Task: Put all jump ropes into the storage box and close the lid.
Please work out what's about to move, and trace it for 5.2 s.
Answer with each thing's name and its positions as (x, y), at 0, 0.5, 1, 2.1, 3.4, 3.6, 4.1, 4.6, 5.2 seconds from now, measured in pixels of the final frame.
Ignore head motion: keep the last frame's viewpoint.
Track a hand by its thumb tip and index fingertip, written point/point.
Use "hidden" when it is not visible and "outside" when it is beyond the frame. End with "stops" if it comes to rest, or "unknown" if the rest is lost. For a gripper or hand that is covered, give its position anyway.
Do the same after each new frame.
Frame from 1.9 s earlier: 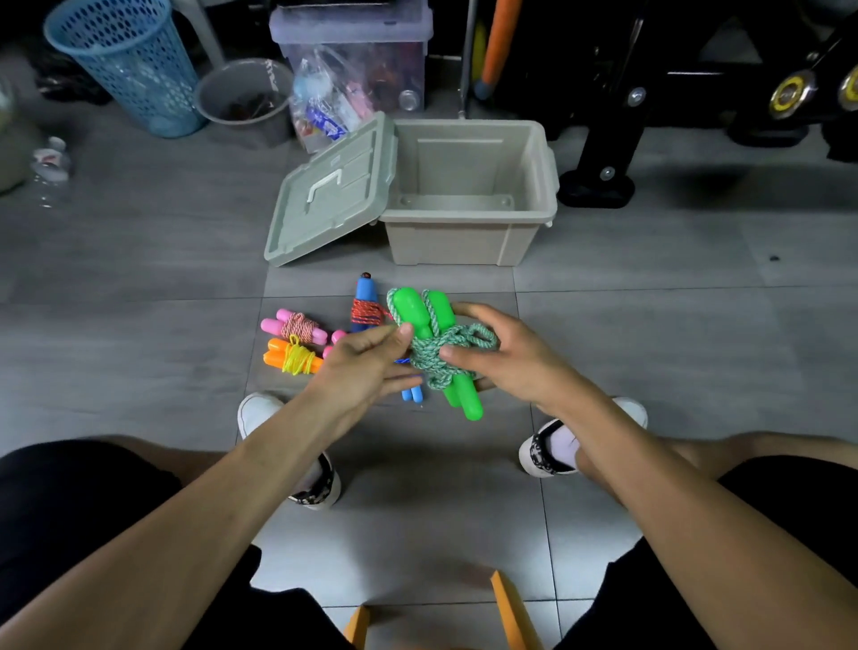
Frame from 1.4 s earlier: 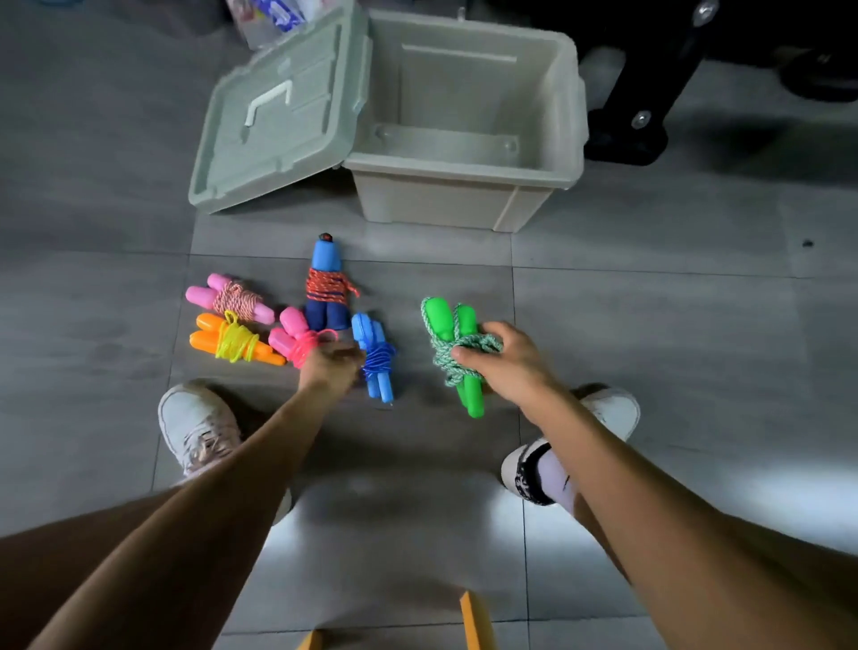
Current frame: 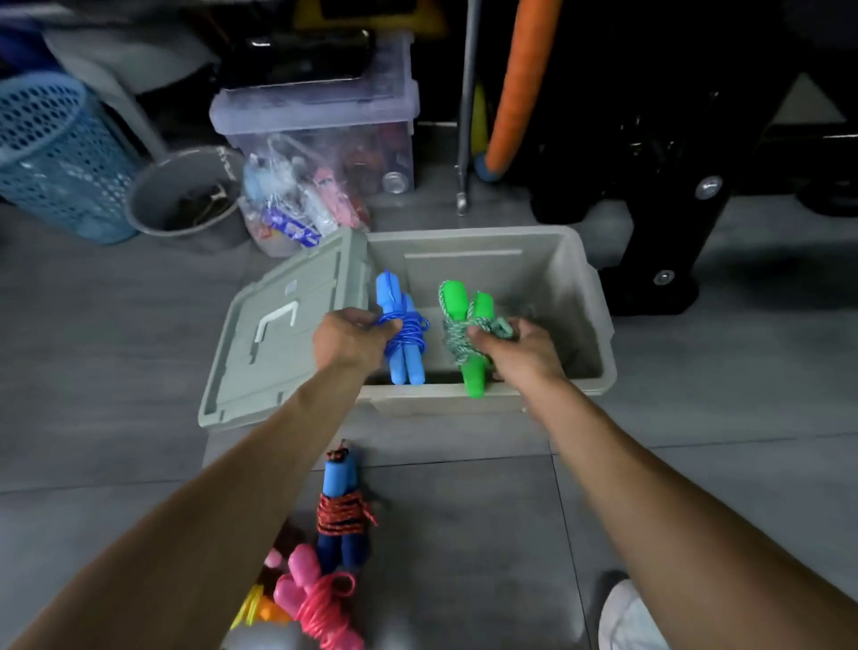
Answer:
green jump rope: (468, 335) (453, 354) stops
navy-handled jump rope with red cord: (343, 513) (343, 513) (343, 513) (368, 468) (520, 307) stops
orange jump rope with yellow cord: (257, 607) (257, 607) (242, 579) (281, 541) (423, 312) stops
pink jump rope with hot-pink cord: (318, 602) (318, 602) (318, 602) (318, 602) (318, 602) (272, 649) (257, 643) outside outside
pink jump rope with striped cord: (272, 559) (272, 559) (272, 559) (272, 559) (272, 559) (272, 559) (272, 559) (218, 535) (265, 525)
left hand: (398, 323)/(384, 323) (340, 417)/(353, 398) (241, 567)/(236, 576) (254, 554)/(262, 551) (271, 588)/(270, 582) (284, 619)/(248, 618) (245, 623)/(225, 619) (127, 642)/(151, 633) (141, 647)/(172, 636)
right hand: (466, 332)/(483, 334) (428, 419)/(425, 408) (347, 523)/(361, 504) (337, 493)/(347, 486) (345, 572)/(341, 567) (342, 613)/(337, 606) (329, 583)/(324, 581) (219, 562)/(210, 516) (252, 538)/(279, 511)

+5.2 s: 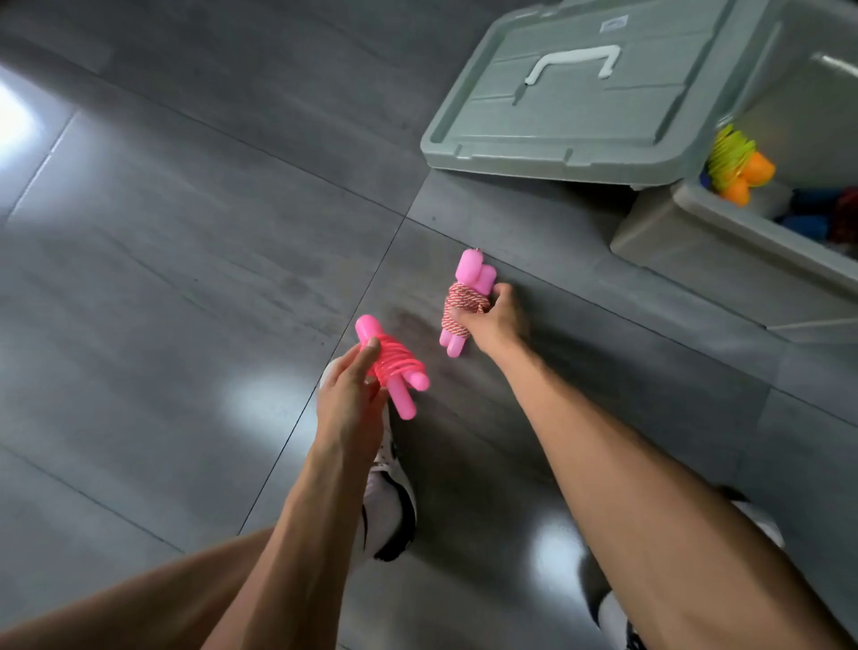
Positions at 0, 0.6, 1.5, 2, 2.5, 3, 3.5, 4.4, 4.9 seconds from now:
pink jump rope with hot-pink cord: (393, 365) (463, 347) outside outside outside hidden hidden hidden hidden
pink jump rope with striped cord: (465, 303) (547, 307) outside outside outside hidden hidden hidden hidden
grey-green storage box: (757, 201) (757, 201) (757, 201) (797, 211) (730, 329) (852, 469) stops
green box lid with white handle: (597, 83) (597, 83) (597, 83) (606, 96) (579, 230) (639, 388) (772, 425) (723, 385) (709, 382)
left hand: (376, 343)/(399, 349) (442, 320)/(460, 327) outside/(853, 154) (672, 204)/(655, 180) (628, 371)/(609, 355) outside/(713, 619) outside (832, 564)/outside (820, 553)/outside
right hand: (454, 308)/(480, 298) (535, 313)/(541, 308) outside (801, 279)/(808, 255) (690, 443)/(691, 414) outside outside outside outside

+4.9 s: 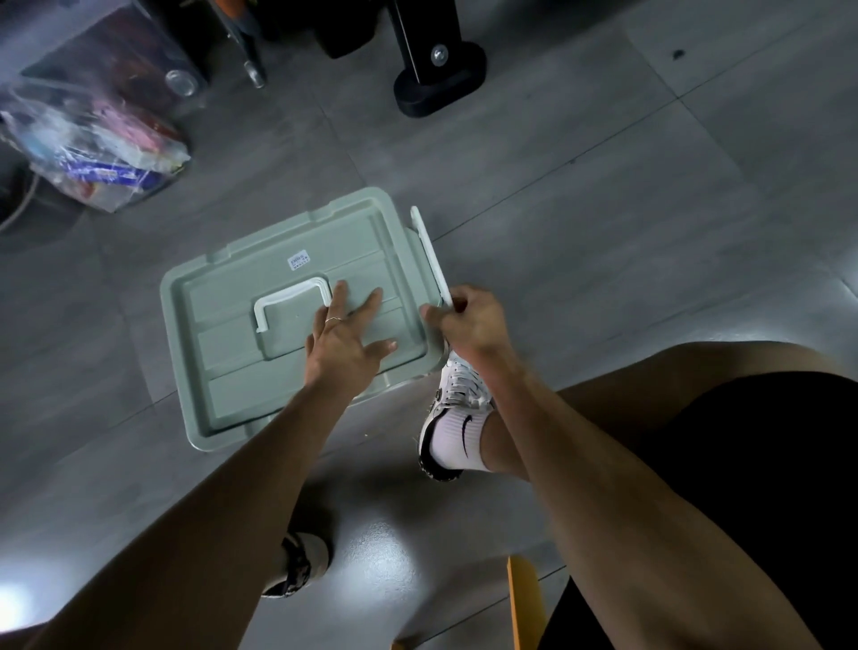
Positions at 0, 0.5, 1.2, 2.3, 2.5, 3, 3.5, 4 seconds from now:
grey-green storage box: (424, 265) (424, 265) (424, 265) (424, 265) (424, 265) (360, 360) (339, 303) (301, 232)
green box lid with white handle: (300, 318) (297, 318) (238, 338) (190, 343) (197, 336) (210, 339) (238, 240) (209, 146)
left hand: (392, 339)/(377, 289) (392, 342)/(377, 292) (170, 409)/(179, 395) (185, 393)/(196, 393) (187, 393)/(195, 401) (283, 412)/(267, 367) (289, 320)/(269, 285) (243, 225)/(225, 199)
right hand: (426, 309)/(432, 311) (432, 309)/(453, 322) (230, 395)/(227, 366) (198, 408)/(180, 346) (217, 402)/(187, 346) (313, 373)/(307, 351) (328, 273)/(331, 266) (295, 187)/(296, 183)

